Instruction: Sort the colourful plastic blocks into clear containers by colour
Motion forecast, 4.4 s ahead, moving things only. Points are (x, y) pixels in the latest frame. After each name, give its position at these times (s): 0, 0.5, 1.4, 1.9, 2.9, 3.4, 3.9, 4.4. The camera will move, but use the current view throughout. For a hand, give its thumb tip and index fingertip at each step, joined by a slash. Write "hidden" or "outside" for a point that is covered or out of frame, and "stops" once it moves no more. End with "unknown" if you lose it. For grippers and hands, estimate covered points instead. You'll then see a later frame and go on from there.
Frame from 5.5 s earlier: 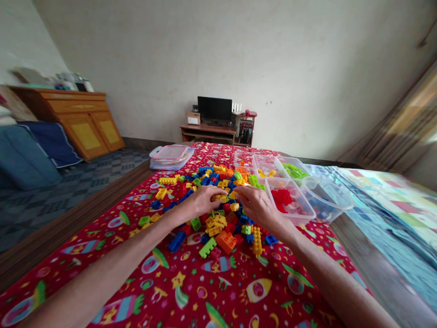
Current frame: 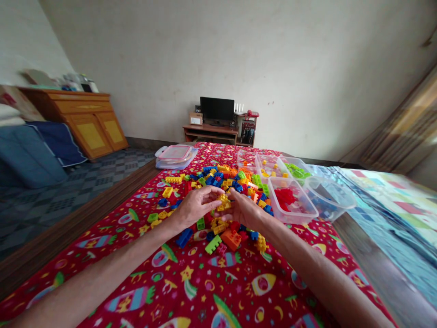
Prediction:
handful of yellow blocks: (224, 202) (224, 199) (236, 191) (250, 182) (270, 168) hidden hidden hidden
handful of yellow blocks: hidden hidden (220, 222) (220, 222) (219, 220) (220, 219) (223, 215) (221, 212)
left hand: (222, 202)/(224, 195) (221, 198)/(228, 196) (224, 208)/(226, 201) (222, 234)/(228, 231) (212, 216)/(211, 218) (217, 217)/(220, 215) (219, 216)/(218, 214) (221, 212)/(223, 208)
right hand: (227, 190)/(221, 198) (221, 200)/(219, 201) (230, 197)/(233, 196) unknown

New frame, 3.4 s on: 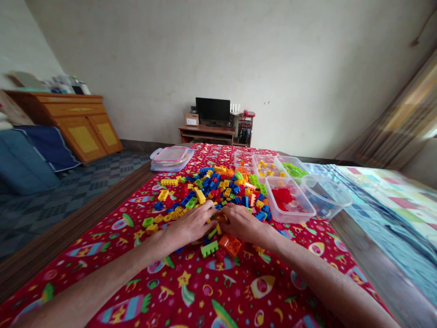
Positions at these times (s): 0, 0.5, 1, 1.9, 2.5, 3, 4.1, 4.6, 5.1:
handful of yellow blocks: (218, 221) (221, 217) (219, 214) (231, 198) (240, 187) (243, 185) (274, 164) (272, 167) (269, 171)
left hand: (214, 219)/(218, 217) (216, 218)/(216, 216) (219, 214)/(220, 210) (219, 223)/(217, 188) (224, 229)/(227, 226) (221, 234)/(226, 224) (218, 225)/(224, 227) (219, 223)/(224, 225) (201, 209)/(209, 213)
right hand: (223, 222)/(222, 220) (228, 214)/(228, 216) (223, 208)/(215, 207) (208, 223)/(215, 230) (239, 186)/(240, 192) (241, 186)/(240, 188) (274, 159)/(274, 162) (262, 160)/(258, 161) (227, 205)/(228, 210)

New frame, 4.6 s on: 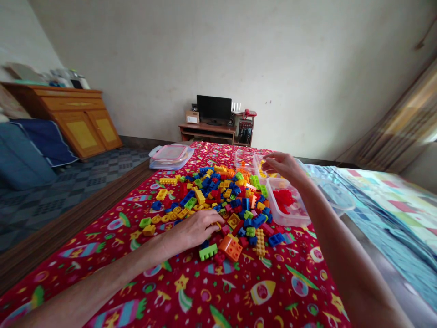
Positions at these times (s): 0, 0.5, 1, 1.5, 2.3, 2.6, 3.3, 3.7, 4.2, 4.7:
handful of yellow blocks: hidden (209, 223) (215, 218) (219, 215) (217, 212) (222, 216) (228, 213) (243, 189) (274, 160) (273, 168)
left hand: (219, 225)/(224, 227) (200, 210)/(209, 214) (210, 226)/(215, 222) (212, 225)/(220, 210) (218, 206)/(219, 199) (220, 209)/(222, 195) (220, 213)/(219, 196) (215, 213)/(219, 206) (215, 213)/(219, 209) (239, 276)/(252, 265)
right hand: (264, 161)/(260, 162) (227, 206)/(228, 212) (232, 219)/(228, 220) (224, 215)/(222, 210) (216, 195)/(212, 203) (213, 195)/(209, 203) (216, 207)/(223, 207) (237, 194)/(240, 195) (271, 158)/(271, 156) (253, 180)/(249, 182)

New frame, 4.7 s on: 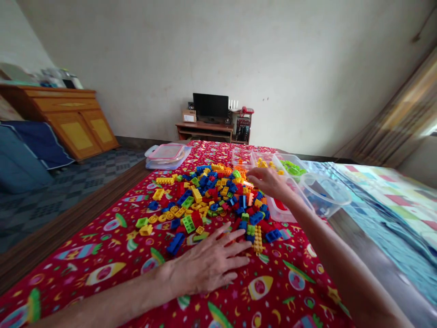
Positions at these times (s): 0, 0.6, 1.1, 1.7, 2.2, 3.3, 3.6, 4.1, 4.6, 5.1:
large orange block: hidden hidden (208, 211) (204, 222) stops
small red block: hidden hidden hidden hidden (229, 191) (220, 194) (234, 192) (278, 188) hidden hidden
left hand: (236, 273)/(249, 262) (217, 218)/(224, 210) (214, 188)/(214, 191) (211, 196)/(213, 195) (208, 201)/(209, 197) (218, 189)/(219, 190) (210, 193)/(214, 191) (196, 205)/(202, 203) (210, 199)/(212, 200) (214, 212)/(216, 210)
right hand: (250, 177)/(245, 180) (228, 194)/(221, 187) (238, 191)/(230, 190) (229, 207)/(224, 204) (229, 194)/(232, 189) (220, 189)/(221, 192) (229, 185)/(230, 191) (279, 178)/(276, 178) (231, 200)/(227, 202) (231, 206)/(223, 204)

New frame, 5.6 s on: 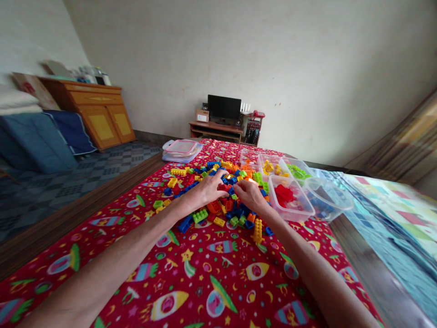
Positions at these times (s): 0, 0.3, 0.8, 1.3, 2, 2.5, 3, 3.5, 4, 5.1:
long yellow block: (258, 231) (258, 231) (258, 231) (255, 221) (248, 203) (234, 194) (234, 194) (234, 194) (234, 194) hidden
small red block: (225, 189) (226, 190) (279, 173) hidden hidden hidden hidden hidden hidden hidden
small orange block: hidden hidden hidden hidden hidden hidden hidden (235, 193) (234, 180) (232, 193)
left hand: (225, 193)/(228, 176) (231, 196)/(235, 178) (241, 209)/(244, 198) (275, 267)/(282, 256) (242, 196)/(243, 189) (219, 181)/(226, 176) (221, 183)/(226, 179) (217, 183)/(222, 176) (234, 183)/(240, 168) (215, 191)/(217, 187)
right hand: (234, 187)/(234, 193) (226, 189)/(229, 199) (274, 171)/(274, 172) (276, 173)/(275, 173) (264, 178)/(263, 181) (239, 196)/(243, 196) (244, 190)/(241, 192) (237, 199)/(233, 194) (238, 178)/(233, 180) (230, 202)/(223, 196)

